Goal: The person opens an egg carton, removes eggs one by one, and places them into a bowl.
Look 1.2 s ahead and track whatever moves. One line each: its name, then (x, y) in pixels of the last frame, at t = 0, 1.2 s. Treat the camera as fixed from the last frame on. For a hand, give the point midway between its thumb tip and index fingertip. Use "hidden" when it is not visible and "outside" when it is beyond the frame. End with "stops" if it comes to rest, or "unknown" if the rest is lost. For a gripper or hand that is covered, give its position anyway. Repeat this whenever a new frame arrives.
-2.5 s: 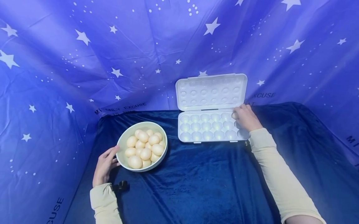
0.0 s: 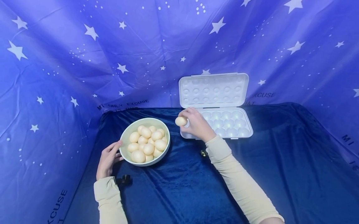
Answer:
cream-colored egg: (181, 121) (160, 133)
right hand: (184, 123) (163, 134)

